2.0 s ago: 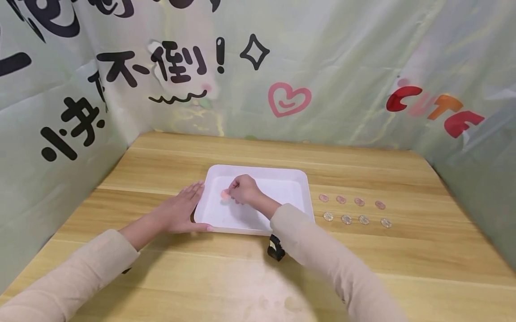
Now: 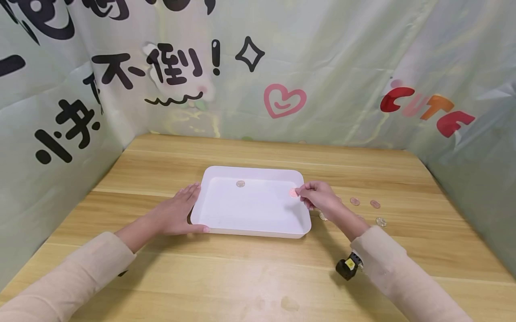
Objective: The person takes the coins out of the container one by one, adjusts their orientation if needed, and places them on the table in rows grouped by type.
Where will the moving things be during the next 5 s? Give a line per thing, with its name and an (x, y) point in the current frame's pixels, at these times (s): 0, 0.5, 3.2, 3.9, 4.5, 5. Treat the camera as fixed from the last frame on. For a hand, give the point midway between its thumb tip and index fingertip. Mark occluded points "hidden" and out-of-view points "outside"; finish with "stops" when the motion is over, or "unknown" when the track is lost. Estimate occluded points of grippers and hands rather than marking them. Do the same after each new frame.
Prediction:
copper coin: (295, 192) (314, 192) (390, 206) hidden hidden (390, 207)
right hand: (302, 194) (322, 195) (402, 208) (373, 186) (345, 180) (319, 180)

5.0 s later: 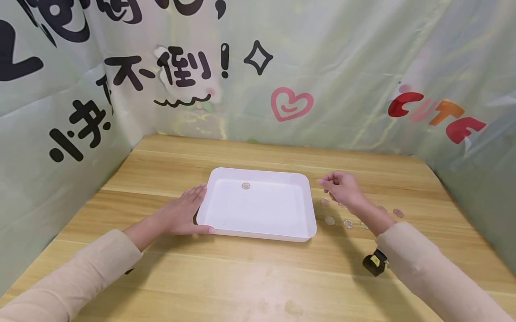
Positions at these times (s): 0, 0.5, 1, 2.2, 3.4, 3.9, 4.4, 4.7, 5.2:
silver coin: (246, 185) (246, 185) (246, 185) (245, 185) (255, 178) (267, 184) (291, 190) (306, 193) (325, 200)
right hand: (325, 183) (296, 172) (265, 170) (248, 188) (261, 177) (274, 184) (299, 191) (314, 196) (333, 202)

